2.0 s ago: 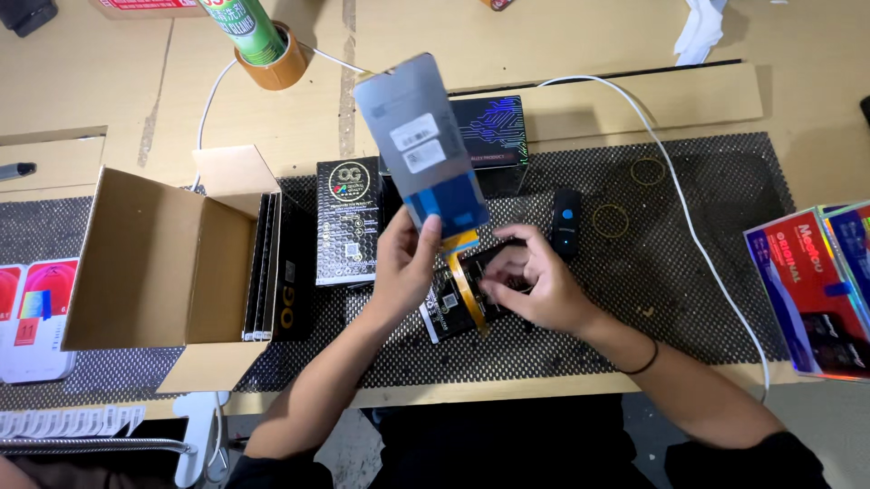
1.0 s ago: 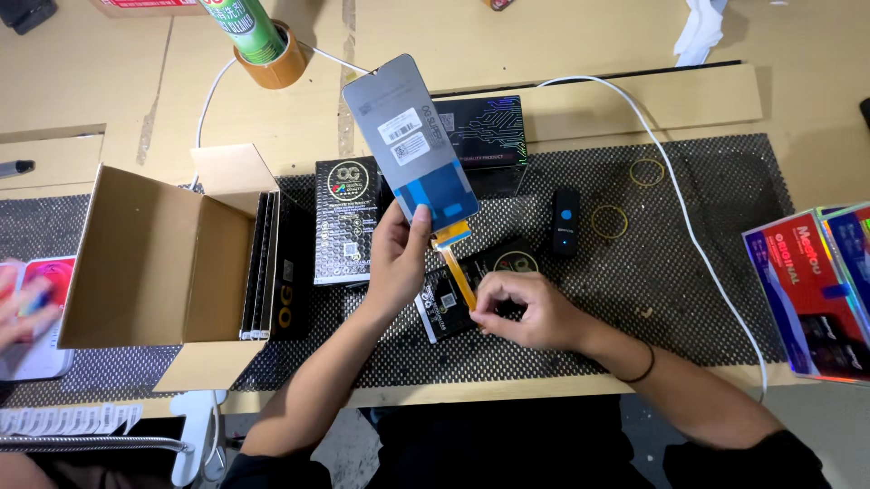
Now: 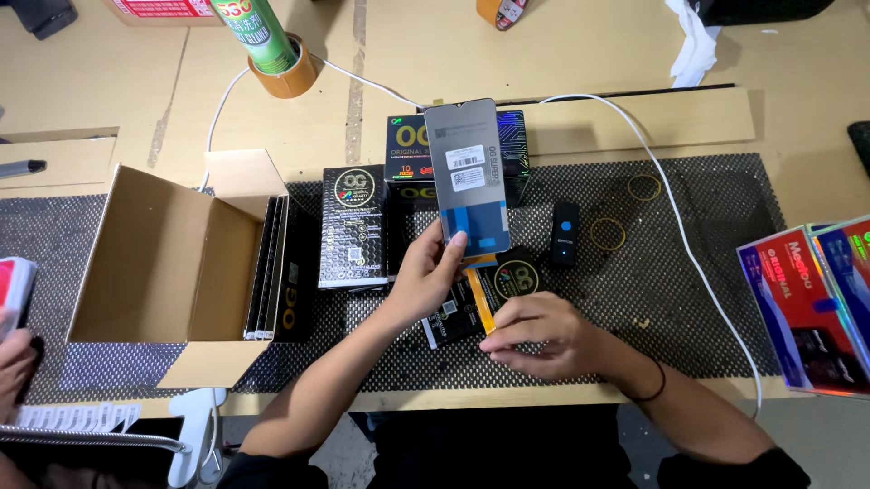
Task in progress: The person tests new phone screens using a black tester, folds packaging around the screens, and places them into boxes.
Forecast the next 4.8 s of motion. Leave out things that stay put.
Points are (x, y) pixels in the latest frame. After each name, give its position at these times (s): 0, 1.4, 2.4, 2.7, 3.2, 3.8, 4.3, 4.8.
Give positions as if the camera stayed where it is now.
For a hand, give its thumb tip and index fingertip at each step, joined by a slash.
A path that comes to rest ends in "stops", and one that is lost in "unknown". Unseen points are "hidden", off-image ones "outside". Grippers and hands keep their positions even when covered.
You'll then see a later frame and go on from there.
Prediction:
phone screen with orange flex cable: (466, 177) (517, 228) (528, 268) (514, 287) (499, 290) (486, 278) (473, 227) (528, 213)
left hand: (462, 236)/(472, 239) (501, 292)/(504, 247) (454, 297)/(493, 282) (488, 335)/(488, 299) (498, 291)/(501, 284) (484, 273)/(488, 271) (409, 226)/(407, 221) (490, 256)/(483, 221)
right hand: (491, 353)/(482, 351) (512, 293)/(516, 253) (522, 323)/(518, 323) (523, 332)/(517, 323) (507, 293)/(501, 286) (490, 297)/(486, 276) (527, 254)/(526, 244) (613, 195)/(607, 192)

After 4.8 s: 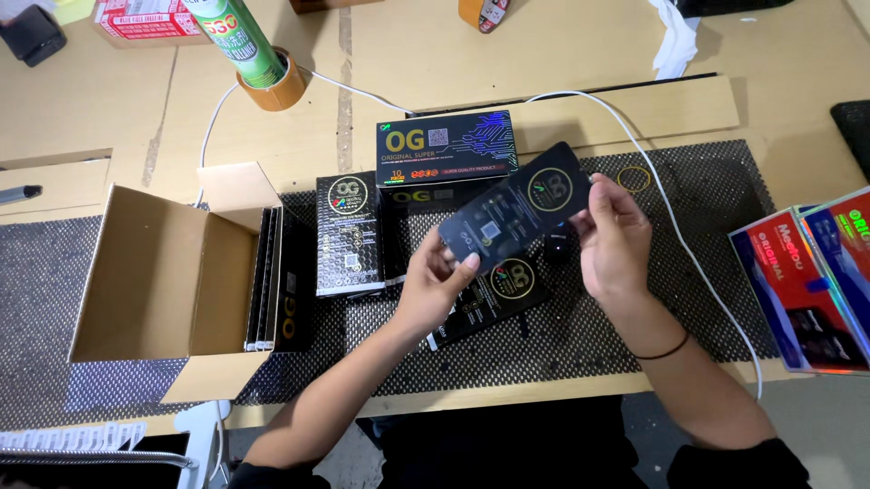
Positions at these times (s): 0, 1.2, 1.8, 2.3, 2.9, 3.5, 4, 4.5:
phone screen with orange flex cable: (517, 211) (518, 234) (438, 178) (426, 175) (452, 189) (459, 172) (466, 186) (493, 210)
left hand: (481, 254)/(473, 220) (506, 288)/(499, 261) (463, 251)/(442, 228) (458, 245)/(426, 205) (462, 263)/(439, 225) (457, 257)/(449, 210) (469, 261)/(459, 225) (479, 272)/(475, 238)
right hand: (599, 188)/(593, 186) (520, 240)/(525, 239) (520, 308)/(519, 315) (600, 260)/(603, 264) (626, 261)/(626, 255) (470, 359)/(474, 357) (462, 402)/(448, 397) (465, 408)/(453, 405)

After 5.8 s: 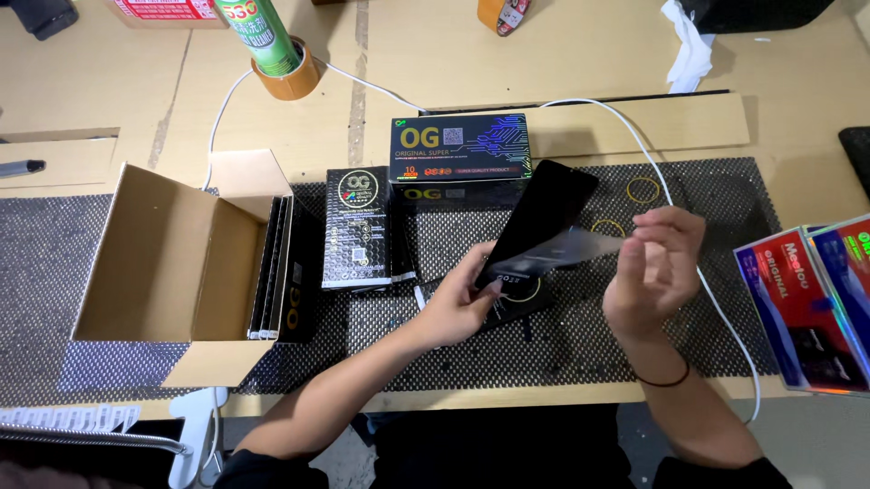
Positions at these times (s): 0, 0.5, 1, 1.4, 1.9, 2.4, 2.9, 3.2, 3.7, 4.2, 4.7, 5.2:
phone screen with orange flex cable: (537, 224) (462, 175) (488, 187) (530, 217) (531, 233) (534, 280) (537, 284) (504, 247) (467, 223) stops
small black scanner with blue button: (572, 229) (572, 229) (572, 229) (572, 229) (572, 229) (572, 229) (572, 229) (572, 229) (564, 237) (568, 244) (549, 254) (563, 275)
left hand: (500, 284)/(513, 244) (456, 243)/(448, 200) (473, 252)/(470, 207) (492, 276)/(504, 234) (494, 277)/(510, 241) (485, 278)/(511, 276) (522, 311)/(541, 288) (496, 266)/(511, 245) (471, 239)/(468, 215) (471, 239)/(470, 217) (472, 242)/(470, 220) (466, 235)/(462, 221)
right hand: (634, 240)/(636, 243) (529, 262)/(526, 237) (507, 287)/(479, 249) (552, 248)/(545, 200) (583, 225)/(590, 181) (571, 271)/(598, 267) (540, 263)/(552, 236) (573, 219)/(560, 212) (546, 270)/(555, 238) (554, 241)/(553, 230) (534, 269)/(537, 243) (530, 288)/(550, 264)

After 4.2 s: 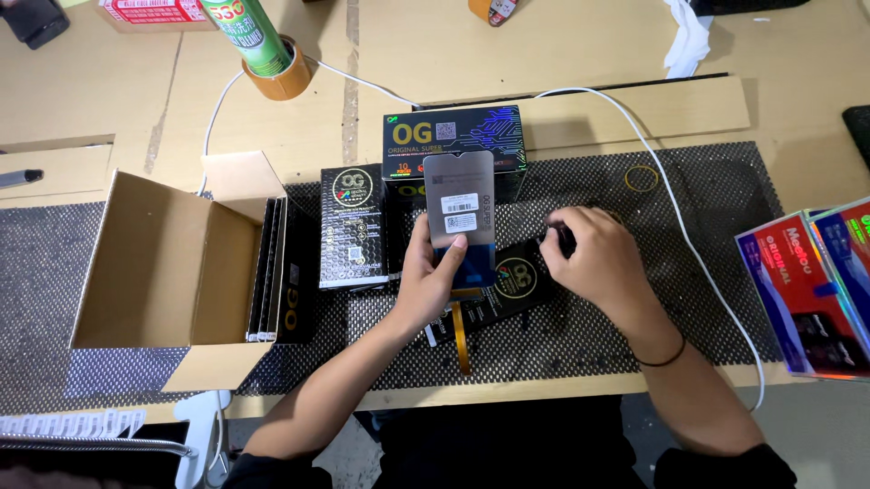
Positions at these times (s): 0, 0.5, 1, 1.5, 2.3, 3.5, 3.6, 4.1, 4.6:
phone screen with orange flex cable: (461, 219) (461, 218) (458, 215) (461, 215) (460, 216) (465, 218) (466, 220) (471, 226) (480, 232)
small black scanner with blue button: (561, 236) (544, 247) (555, 268) (573, 313) (565, 315) (564, 222) (559, 220) (549, 226) (550, 234)
left hand: (465, 234)/(463, 212) (466, 238)/(463, 215) (460, 230)/(456, 216) (460, 234)/(455, 225) (462, 233)/(454, 216) (461, 238)/(457, 226) (463, 241)/(458, 229) (467, 248)/(465, 231) (473, 254)/(471, 237)
right hand: (550, 233)/(548, 222) (531, 262)/(533, 236) (525, 282)/(545, 258) (536, 341)/(562, 318) (532, 338)/(554, 317) (557, 230)/(561, 226) (559, 233)/(564, 228) (548, 248)/(554, 239) (533, 238)/(533, 202)

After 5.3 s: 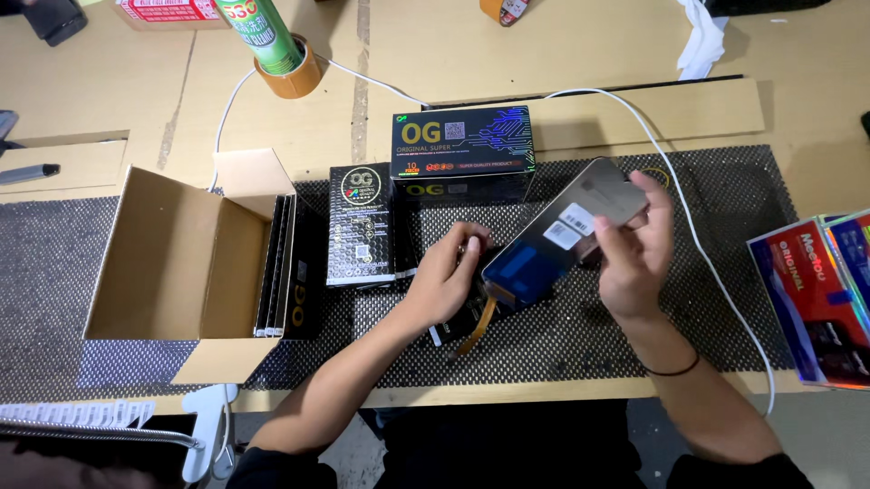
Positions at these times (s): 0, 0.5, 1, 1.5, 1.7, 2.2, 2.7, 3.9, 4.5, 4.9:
phone screen with orange flex cable: (564, 234) (585, 211) (583, 206) (602, 191) (600, 194) (596, 194) (588, 203) hidden hidden hidden
black OG bubble sleeve: (483, 299) (494, 280) (483, 276) (485, 267) (483, 263) (482, 261) (482, 261) (477, 255) (503, 251) (404, 221)
left hand: (475, 241)/(490, 237) (519, 315)/(489, 240) (517, 319)/(493, 236) (519, 300)/(499, 220) (522, 298)/(494, 210) (518, 291)/(485, 208) (520, 289)/(488, 208) (514, 279)/(480, 207) (476, 256)/(473, 224) (385, 257)/(380, 232)
right hand: (605, 221)/(634, 179) (632, 202)/(662, 165) (627, 197)/(658, 162) (650, 191)/(688, 165) (646, 191)/(685, 163) (646, 192)/(688, 163) (626, 204)/(672, 172) (541, 243)/(527, 230) (566, 238)/(574, 228) (566, 238)/(577, 218)

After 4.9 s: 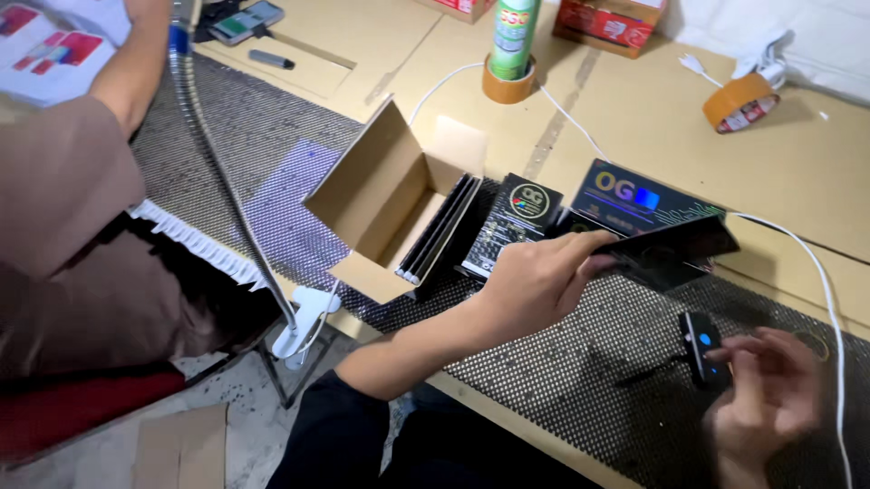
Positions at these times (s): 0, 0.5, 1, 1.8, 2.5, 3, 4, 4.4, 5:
black OG bubble sleeve: (652, 244) (459, 150) (467, 200) (455, 208) stops
black OG bubble sleeve: (513, 227) (513, 227) (513, 227) (535, 232) (575, 200) (644, 313) (637, 321) (639, 326) (621, 311)
phone screen with orange flex cable: hidden hidden hidden hidden hidden hidden (830, 353) (764, 363) (730, 358)
left hand: (604, 263)/(611, 240) (421, 193)/(431, 168) (447, 214)/(439, 221) (608, 225)/(578, 181) (617, 222)/(599, 157) (662, 350)/(725, 305) (660, 371)/(704, 310) (697, 351)/(690, 318) (678, 361)/(686, 345)
right hand: (742, 349)/(768, 338) (747, 353)/(747, 346) (745, 355)/(749, 353) (741, 355)/(740, 356) (767, 344)/(761, 343) (734, 332)/(724, 317) outside outside/(852, 362) (808, 350)/(798, 339)

